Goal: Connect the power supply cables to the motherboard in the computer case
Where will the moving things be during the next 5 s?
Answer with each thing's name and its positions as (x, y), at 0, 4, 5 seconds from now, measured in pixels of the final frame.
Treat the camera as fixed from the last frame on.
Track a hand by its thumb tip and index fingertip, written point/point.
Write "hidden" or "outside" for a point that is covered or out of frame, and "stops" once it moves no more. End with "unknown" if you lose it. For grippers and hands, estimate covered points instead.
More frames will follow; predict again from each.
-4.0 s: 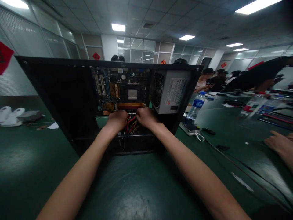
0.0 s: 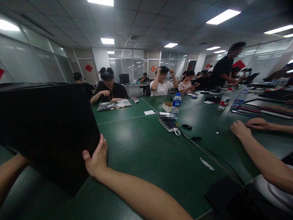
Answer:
black computer case: (48, 131) (40, 132) (101, 122)
right hand: (82, 153)/(100, 136) (91, 128)/(91, 133) unknown

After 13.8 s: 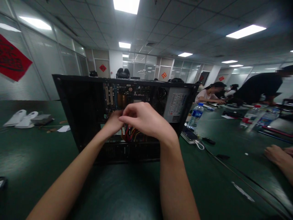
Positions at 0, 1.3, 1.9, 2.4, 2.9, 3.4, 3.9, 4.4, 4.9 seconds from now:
multicolored power cable bundle with connector: (130, 132) (133, 130) (135, 132) (134, 132) (134, 132) (132, 128) (133, 130) (136, 131) (135, 132)
left hand: (132, 112)/(130, 120) (128, 125)/(131, 119) (128, 124)/(133, 106) (128, 125)/(133, 111) (128, 126)/(133, 110) (125, 123)/(128, 111) (126, 124)/(130, 114) (132, 122)/(134, 122) (129, 121)/(132, 122)
right hand: (116, 120)/(121, 122) (129, 118)/(131, 121) (127, 121)/(130, 123) (127, 122)/(128, 125) (127, 122)/(128, 125) (131, 110)/(124, 107) (131, 117)/(122, 113) (139, 122)/(136, 121) (142, 127)/(140, 124)

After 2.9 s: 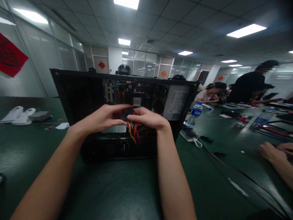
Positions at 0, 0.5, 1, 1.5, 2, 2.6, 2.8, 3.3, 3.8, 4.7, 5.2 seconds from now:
left hand: (128, 123)/(132, 107) (125, 121)/(127, 109) (126, 121)/(129, 111) (132, 120)/(133, 120) (129, 119)/(131, 120) (131, 123)/(131, 121) (133, 122)/(128, 130) stops
right hand: (126, 119)/(127, 122) (130, 107)/(123, 104) (131, 114)/(121, 110) (138, 120)/(136, 118) (141, 124)/(140, 122) (141, 124)/(139, 121) (140, 124)/(139, 121) (141, 123)/(139, 121) (141, 124)/(139, 121) (138, 123)/(137, 123) (138, 122)/(138, 120)

